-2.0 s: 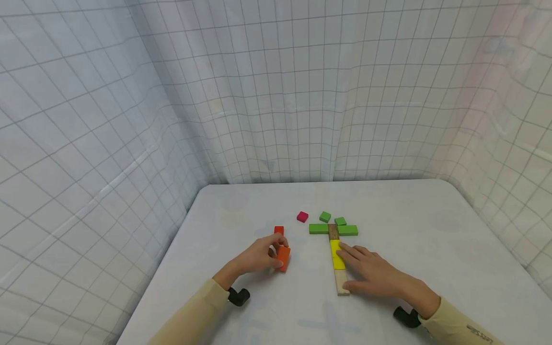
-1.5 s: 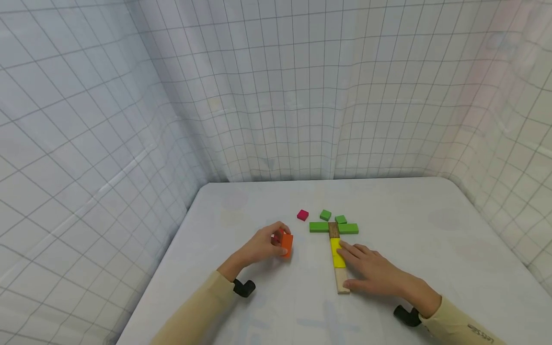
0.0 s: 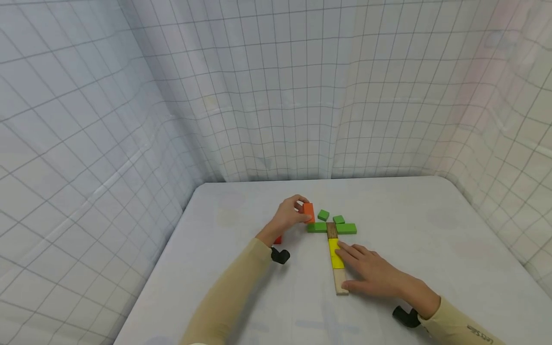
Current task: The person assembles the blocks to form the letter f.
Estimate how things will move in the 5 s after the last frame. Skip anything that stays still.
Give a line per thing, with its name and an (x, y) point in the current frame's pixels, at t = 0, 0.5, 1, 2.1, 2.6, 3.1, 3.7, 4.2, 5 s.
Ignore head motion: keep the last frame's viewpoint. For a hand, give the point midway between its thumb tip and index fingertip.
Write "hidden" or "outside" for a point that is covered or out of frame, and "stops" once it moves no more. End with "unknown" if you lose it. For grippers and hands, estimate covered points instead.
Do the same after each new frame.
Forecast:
orange rectangular block: (309, 212) (313, 209) (316, 210) (329, 214) stops
small green square block: (323, 215) (323, 215) (326, 214) (338, 211) stops
left hand: (301, 210) (305, 208) (308, 209) (322, 213) (322, 214) (322, 213) (320, 208) (314, 202) (300, 208)

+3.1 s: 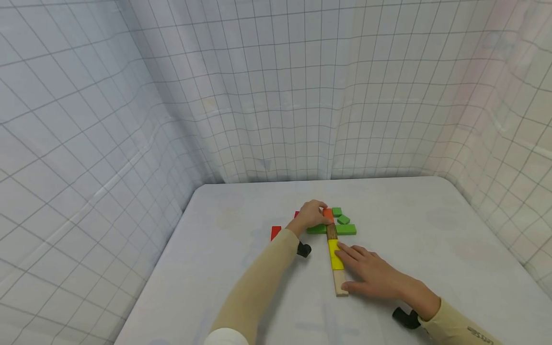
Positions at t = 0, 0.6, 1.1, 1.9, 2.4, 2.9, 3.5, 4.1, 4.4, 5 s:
left hand: (321, 214) (319, 209) (313, 202) (299, 209) (284, 218) (271, 228) (271, 234) stops

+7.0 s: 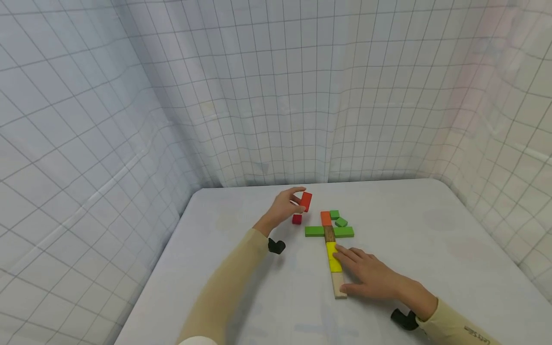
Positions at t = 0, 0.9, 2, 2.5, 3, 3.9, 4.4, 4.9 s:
red rectangular block: (306, 201) (317, 199) (322, 202) (327, 204) stops
left hand: (297, 199) (308, 196) (310, 204) (314, 204) (318, 205) (316, 200) (310, 202) (313, 222)

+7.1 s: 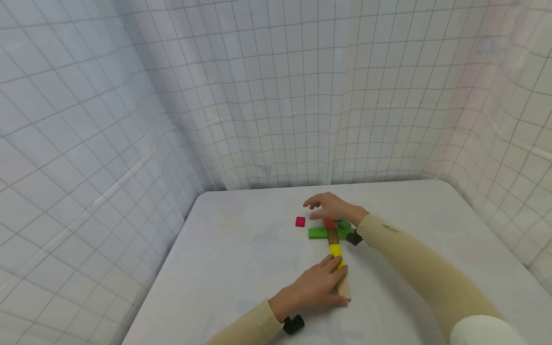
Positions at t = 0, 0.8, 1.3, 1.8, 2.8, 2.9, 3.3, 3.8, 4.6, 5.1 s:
small magenta square block: (300, 221) (300, 222) (301, 217) (309, 205) (330, 194) (334, 194) (343, 195) (345, 200) stops
right hand: (298, 212) (291, 224) (292, 218) (299, 208) (321, 197) (323, 197) (333, 199) stops

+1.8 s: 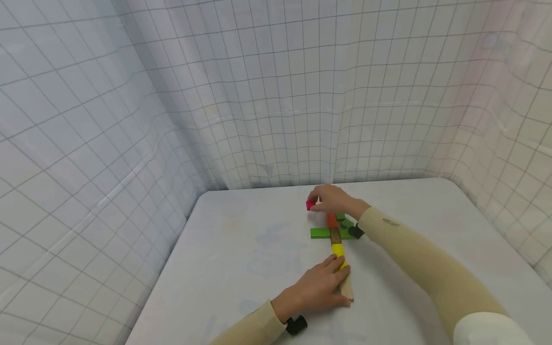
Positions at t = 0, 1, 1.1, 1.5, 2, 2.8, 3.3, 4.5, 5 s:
small magenta square block: (310, 204) (332, 193) (336, 193) (345, 194) (347, 199) stops
right hand: (301, 207) (323, 196) (325, 196) (335, 198) (337, 202) (336, 202) (336, 201) (330, 208) (329, 214)

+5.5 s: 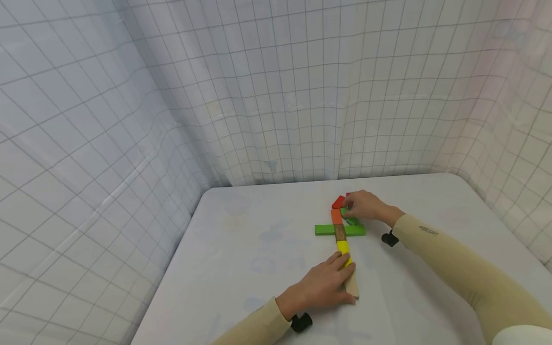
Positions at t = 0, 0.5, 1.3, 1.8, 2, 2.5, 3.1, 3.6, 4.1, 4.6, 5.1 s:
small green square block: (344, 212) (346, 210) (350, 207) (353, 202) (354, 199) (358, 192) (362, 194) stops
right hand: (334, 213) (337, 213) (341, 208) (343, 203) (345, 200) (349, 194) (353, 196) stops

